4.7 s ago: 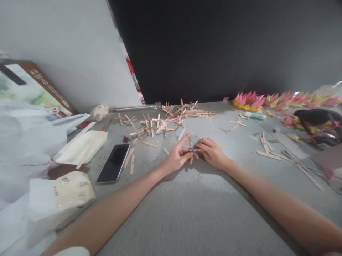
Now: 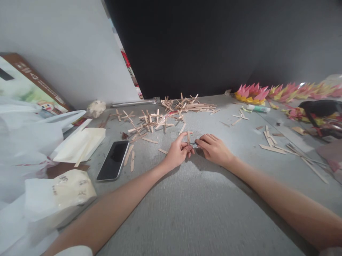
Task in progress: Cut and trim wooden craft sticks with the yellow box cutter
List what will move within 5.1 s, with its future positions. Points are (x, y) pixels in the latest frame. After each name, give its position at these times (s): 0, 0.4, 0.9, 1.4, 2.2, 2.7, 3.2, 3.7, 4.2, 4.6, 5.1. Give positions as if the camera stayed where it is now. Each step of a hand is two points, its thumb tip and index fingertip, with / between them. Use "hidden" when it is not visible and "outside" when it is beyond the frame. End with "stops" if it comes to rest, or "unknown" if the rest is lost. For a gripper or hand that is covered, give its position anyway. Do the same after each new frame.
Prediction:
yellow box cutter: (197, 145) (197, 146) (196, 145) (197, 146) (198, 149) (197, 148) (197, 148) (201, 140) (199, 143) (204, 148) (199, 155)
left hand: (194, 145)/(192, 135) (194, 148)/(193, 140) (195, 148)/(190, 128) (195, 149)/(194, 131) (196, 155)/(200, 136) (193, 153)/(197, 135) (196, 153)/(198, 137) (194, 145)/(189, 132) (196, 143)/(187, 129) (193, 141)/(187, 140) (196, 144)/(189, 142)
right hand: (200, 145)/(195, 145) (200, 146)/(193, 145) (199, 147)/(191, 143) (199, 147)/(191, 144) (199, 148)/(191, 148) (198, 148)/(191, 145) (199, 147)/(191, 145) (203, 141)/(195, 140) (201, 143)/(194, 141) (204, 151)/(199, 148) (193, 157)/(194, 152)

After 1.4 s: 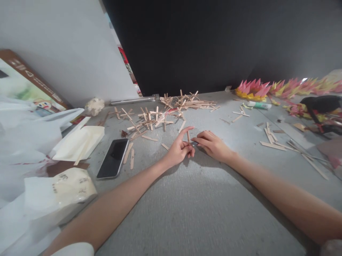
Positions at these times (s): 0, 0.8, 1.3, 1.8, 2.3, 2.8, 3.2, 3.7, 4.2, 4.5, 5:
yellow box cutter: (196, 144) (197, 146) (196, 145) (196, 145) (201, 138) (198, 140) (203, 145) (198, 152) (200, 148) (201, 148) (205, 145)
left hand: (194, 147)/(194, 128) (195, 153)/(199, 133) (193, 150)/(196, 132) (195, 150)/(198, 135) (193, 143)/(189, 129) (195, 141)/(186, 127) (193, 138)/(187, 138) (196, 141)/(189, 140) (196, 142)/(191, 142) (191, 136)/(191, 145) (188, 139)/(186, 149)
right hand: (199, 144)/(190, 141) (199, 145)/(191, 145) (198, 146)/(190, 142) (198, 144)/(191, 143) (202, 138)/(195, 137) (200, 140)/(193, 138) (204, 149)/(198, 146) (193, 155)/(193, 149) (195, 150)/(195, 148) (198, 147)/(194, 145) (199, 144)/(195, 142)

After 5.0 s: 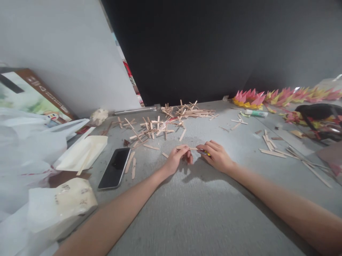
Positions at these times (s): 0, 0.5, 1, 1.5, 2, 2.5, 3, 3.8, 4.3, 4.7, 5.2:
wooden craft stick: (190, 149) (192, 148) (191, 142) (190, 141) (191, 141) stops
yellow box cutter: (206, 154) (210, 152) (202, 147) (198, 147) stops
left hand: (189, 147)/(188, 158) (194, 150)/(191, 156) (192, 144)/(190, 150) (190, 143)/(190, 149) (191, 144)/(190, 150) (191, 144)/(191, 151) (191, 144)/(191, 151) stops
right hand: (201, 152)/(197, 150) (202, 151)/(198, 146) (201, 150)/(197, 146) (199, 149)/(192, 141) stops

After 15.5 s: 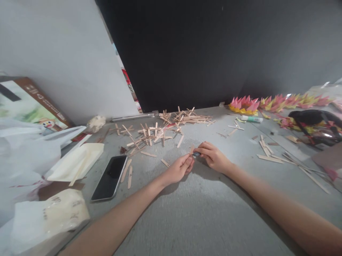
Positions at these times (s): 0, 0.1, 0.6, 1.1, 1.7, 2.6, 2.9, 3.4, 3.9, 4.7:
wooden craft stick: (191, 153) (192, 153) (191, 153) (191, 153) (190, 152) (186, 148) (187, 148) (188, 148) (189, 149) (190, 150)
left hand: (194, 158)/(192, 166) (195, 158)/(193, 166) (194, 157)/(192, 166) (194, 159)/(193, 167) (194, 158)/(191, 167) (189, 153)/(188, 163) (189, 153)/(189, 163) (190, 153)/(190, 162) stops

